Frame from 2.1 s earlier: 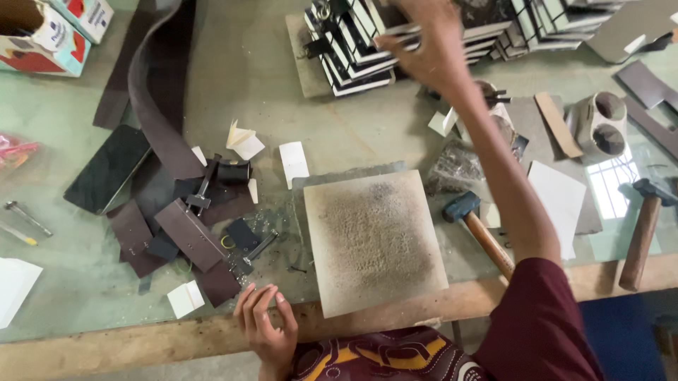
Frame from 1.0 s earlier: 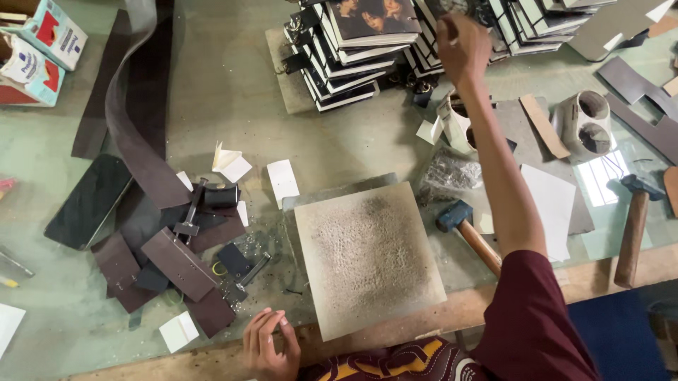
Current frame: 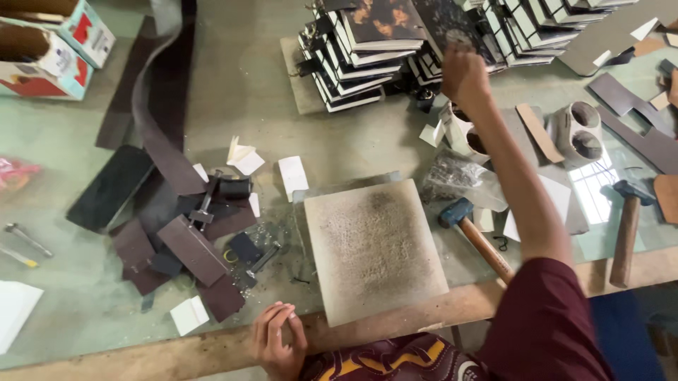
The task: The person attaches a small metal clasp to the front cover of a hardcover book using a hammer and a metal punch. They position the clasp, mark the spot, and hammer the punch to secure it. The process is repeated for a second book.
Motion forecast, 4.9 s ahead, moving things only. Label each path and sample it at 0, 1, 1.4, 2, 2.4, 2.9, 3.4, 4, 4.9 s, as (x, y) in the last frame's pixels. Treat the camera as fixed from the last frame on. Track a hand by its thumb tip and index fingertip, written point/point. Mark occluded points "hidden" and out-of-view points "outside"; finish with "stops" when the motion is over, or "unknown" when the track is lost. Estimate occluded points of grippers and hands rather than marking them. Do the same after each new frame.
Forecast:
black hardcover book with clock and fairy cover: (456, 32) (377, 232) (369, 239) (356, 223) (357, 224) (355, 226) (363, 241) (390, 264) (371, 266)
left hand: (287, 312)/(289, 310) (374, 276)/(368, 261) (304, 240)/(287, 225) (295, 241)/(295, 236) (296, 243)/(297, 239) (299, 242)/(300, 238) (337, 249)/(322, 217) (387, 273)/(364, 247) (350, 281)/(339, 255)
right hand: (447, 74)/(460, 45) (462, 230)/(466, 213) (403, 269)/(396, 256) (381, 253)/(376, 232) (387, 259)/(386, 244) (381, 258)/(378, 239) (401, 266)/(398, 251) (405, 287)/(404, 272) (425, 276)/(425, 260)

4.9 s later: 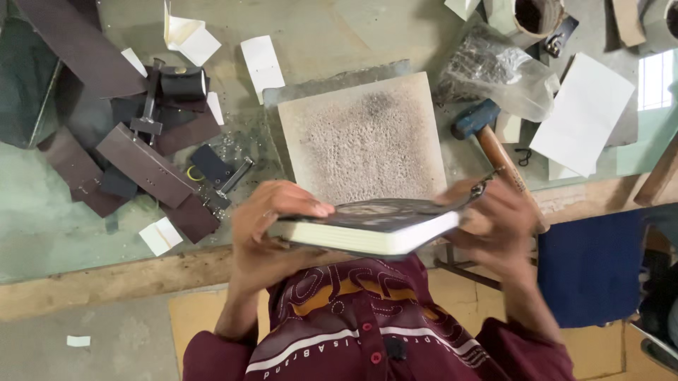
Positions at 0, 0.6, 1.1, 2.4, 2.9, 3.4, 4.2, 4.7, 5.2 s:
black hardcover book with clock and fairy cover: (371, 222) (390, 214) (387, 217) (400, 232) (396, 219) (388, 211) (372, 222) (401, 228) (401, 228)
left hand: (339, 236)/(326, 210) (330, 220)/(339, 199) (334, 223)/(339, 201) (374, 249)/(363, 227) (334, 219)/(327, 197) (320, 211)/(330, 188) (324, 224)/(319, 201) (373, 238)/(366, 220) (377, 242)/(366, 221)
right hand: (440, 220)/(446, 201) (443, 232)/(442, 209) (445, 234)/(439, 211) (416, 219)/(410, 193) (454, 233)/(471, 217) (443, 232)/(446, 210) (420, 227)/(431, 206) (409, 216)/(396, 199) (394, 223)/(392, 201)

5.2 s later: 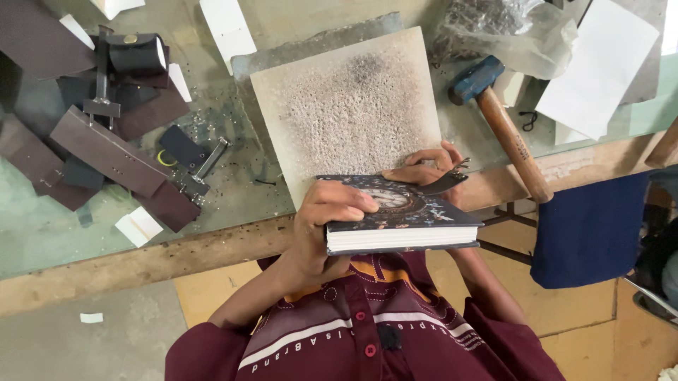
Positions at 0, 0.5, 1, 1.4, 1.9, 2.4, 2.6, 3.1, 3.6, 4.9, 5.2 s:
black hardcover book with clock and fairy cover: (396, 212) (392, 220) (392, 222) (395, 222) (357, 184) (334, 162) (335, 163) (337, 165) (335, 167) stops
left hand: (369, 231)/(355, 213) (382, 248)/(351, 225) (378, 251)/(350, 228) (378, 257)/(350, 230) (318, 164)/(300, 135) (316, 119)/(292, 99) (314, 122)/(284, 97) (370, 186)/(365, 163) (365, 189)/(365, 170) (366, 193)/(360, 185) (364, 191)/(358, 187)
right hand: (389, 202)/(387, 177) (391, 197)/(389, 176) (390, 193)/(386, 175) (394, 194)/(390, 176) (384, 240)/(394, 210) (377, 209)/(399, 206) (378, 210)/(402, 212) (397, 192)/(427, 169) (389, 196)/(409, 169) (379, 205)/(382, 178) (364, 211)/(381, 178)

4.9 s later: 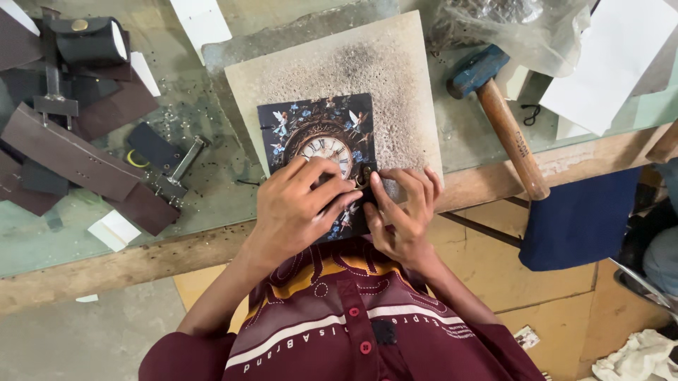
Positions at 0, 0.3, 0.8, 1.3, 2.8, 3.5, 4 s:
black hardcover book with clock and fairy cover: (320, 167) (317, 167) (317, 166) (316, 168) (328, 177) stops
left hand: (356, 195)/(349, 187) (354, 193)/(346, 189) (356, 194)/(347, 187) (355, 191)/(343, 188) (353, 205)/(350, 202) (349, 210)/(344, 209) (354, 209)/(348, 208)
right hand: (369, 203)/(373, 175) (354, 209)/(371, 175) (335, 220)/(372, 177) (369, 198)/(386, 157) (483, 132)/(507, 125) (441, 153)/(461, 131) (444, 143)/(465, 123)

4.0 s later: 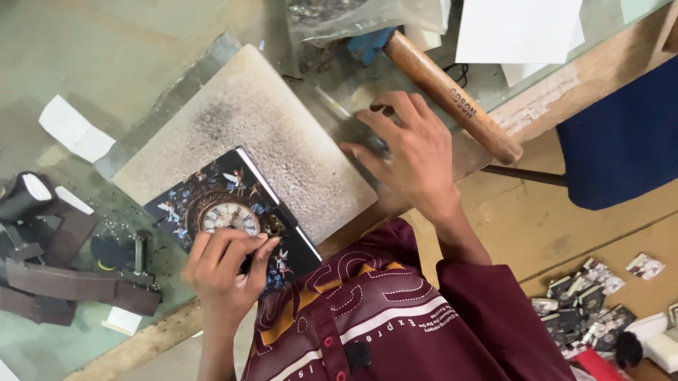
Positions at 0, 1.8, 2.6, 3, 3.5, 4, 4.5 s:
black hardcover book with clock and fairy cover: (233, 222) (228, 216) (229, 211) (231, 206) stops
thin pen refill with blue tip and yellow band: (352, 121) hidden (334, 182) (323, 200) (320, 201) (326, 203) (329, 205)
left hand: (274, 238)/(261, 241) (269, 229)/(255, 229) (263, 228)/(250, 227) (256, 226)/(250, 226) stops

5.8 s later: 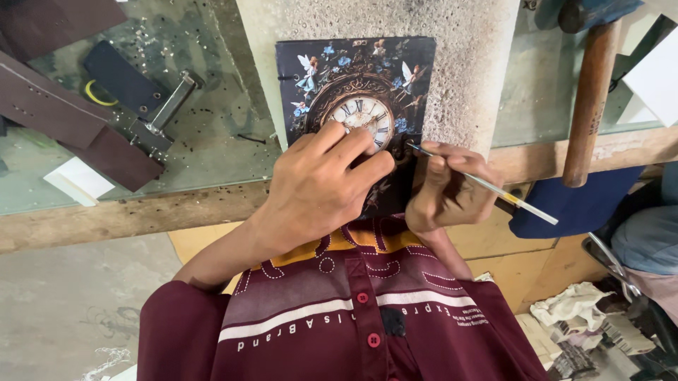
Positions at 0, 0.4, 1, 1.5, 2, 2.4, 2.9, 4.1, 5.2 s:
black hardcover book with clock and fairy cover: (356, 125) (355, 125) (355, 125) (355, 125) (354, 124) (356, 125) (353, 128) (215, 83) (368, 6)
thin pen refill with blue tip and yellow band: (482, 182) (476, 182) (467, 184) (465, 185) (464, 186) (463, 186) (538, 149) hidden hidden
left hand: (371, 167)/(382, 165) (372, 167)/(383, 166) (369, 169)/(380, 168) (370, 169)/(379, 168) (370, 168)/(378, 168) (369, 169)/(379, 168) (371, 173)/(385, 168) (124, 197)/(123, 161) (189, 123)/(163, 98)
right hand: (440, 156)/(457, 161) (433, 155)/(452, 157) (424, 154)/(443, 158) (424, 151)/(439, 158) (423, 152)/(437, 159) (423, 154)/(439, 161) (514, 144)/(523, 129) (523, 148)/(535, 145) (428, 124)/(444, 106)

